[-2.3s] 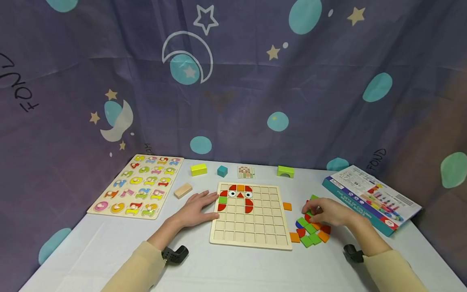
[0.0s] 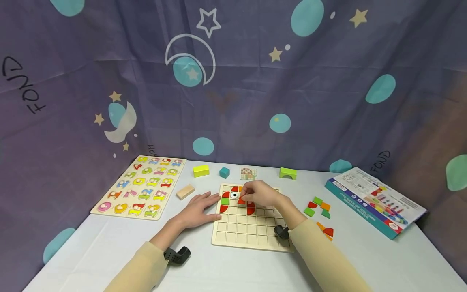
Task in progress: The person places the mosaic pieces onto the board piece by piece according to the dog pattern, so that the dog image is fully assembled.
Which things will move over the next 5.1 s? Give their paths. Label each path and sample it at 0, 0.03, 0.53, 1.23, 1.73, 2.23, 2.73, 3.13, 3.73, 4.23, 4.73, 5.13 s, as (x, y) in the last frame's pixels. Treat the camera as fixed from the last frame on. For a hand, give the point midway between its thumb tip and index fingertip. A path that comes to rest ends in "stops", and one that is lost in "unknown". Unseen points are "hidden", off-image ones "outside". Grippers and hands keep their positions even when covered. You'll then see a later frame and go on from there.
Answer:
red quarter-circle tile: (312, 205) (312, 205) (312, 205) (312, 205) (312, 205) (312, 205) (312, 205) (311, 203) (307, 202) (285, 198) (254, 203) (242, 207)
right hand: (248, 200) (248, 200) (241, 200) (241, 201) (266, 196) (296, 192) (314, 202) (316, 207) (313, 204) (290, 198) (261, 201) (248, 205)

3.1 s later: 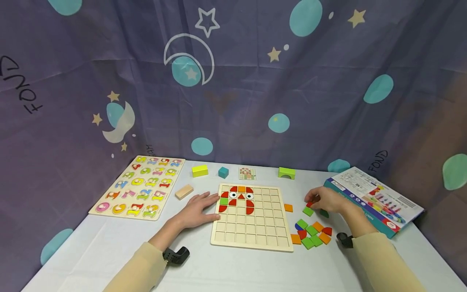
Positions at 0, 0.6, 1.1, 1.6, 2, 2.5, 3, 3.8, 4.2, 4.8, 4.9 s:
red quarter-circle tile: (310, 203) (306, 202) (284, 197) (253, 203) (241, 206) (235, 208) stops
right hand: (315, 207) (312, 204) (289, 197) (260, 201) (247, 205) (241, 206) (239, 208) (238, 210) (239, 210) (260, 208) (266, 207)

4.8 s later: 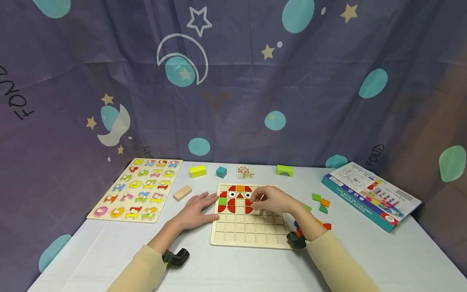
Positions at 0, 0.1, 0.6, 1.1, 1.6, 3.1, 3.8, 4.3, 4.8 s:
orange square tile: (287, 205) (287, 205) (287, 205) (287, 205) (287, 205) (286, 204) (246, 201) (240, 207) (241, 206)
right hand: (258, 206) (264, 205) (291, 206) (306, 206) (311, 209) (289, 201) (252, 199) (246, 204) (248, 206)

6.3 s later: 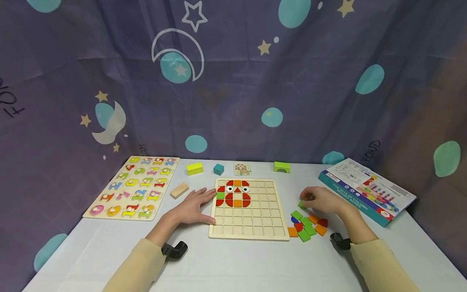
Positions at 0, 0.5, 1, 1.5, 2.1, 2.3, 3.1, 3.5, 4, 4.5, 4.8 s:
green square tile: (303, 204) (301, 204) (293, 206) (291, 205) (268, 202) (255, 203) (239, 207) (238, 210) stops
right hand: (307, 203) (307, 207) (301, 205) (296, 207) (272, 199) (261, 201) (245, 206) (245, 207) (266, 195) (301, 207) (302, 215)

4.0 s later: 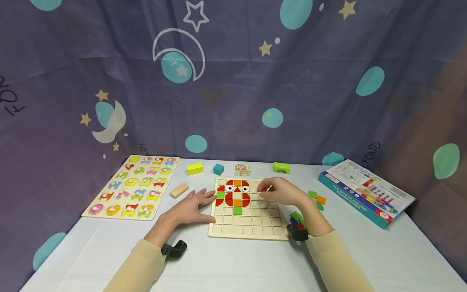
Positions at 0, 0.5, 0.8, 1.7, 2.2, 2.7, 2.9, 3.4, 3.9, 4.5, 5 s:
green square tile: (296, 216) (296, 216) (296, 215) (297, 214) (285, 209) (249, 211) (241, 214) (238, 220) stops
right hand: (266, 195) (301, 207) (302, 215) (303, 216) (290, 208) (255, 209) (248, 211) (244, 217) (257, 212) (294, 212) (308, 223)

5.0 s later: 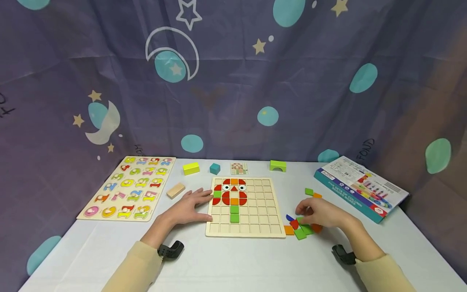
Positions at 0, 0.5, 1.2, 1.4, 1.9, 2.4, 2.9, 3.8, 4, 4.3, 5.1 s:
green square tile: (301, 221) (302, 221) (302, 220) (296, 217) (267, 216) (239, 223) (235, 227) stops
right hand: (305, 220) (306, 223) (306, 219) (301, 217) (272, 214) (244, 221) (240, 225) (245, 220) (253, 211) (275, 197) (308, 188)

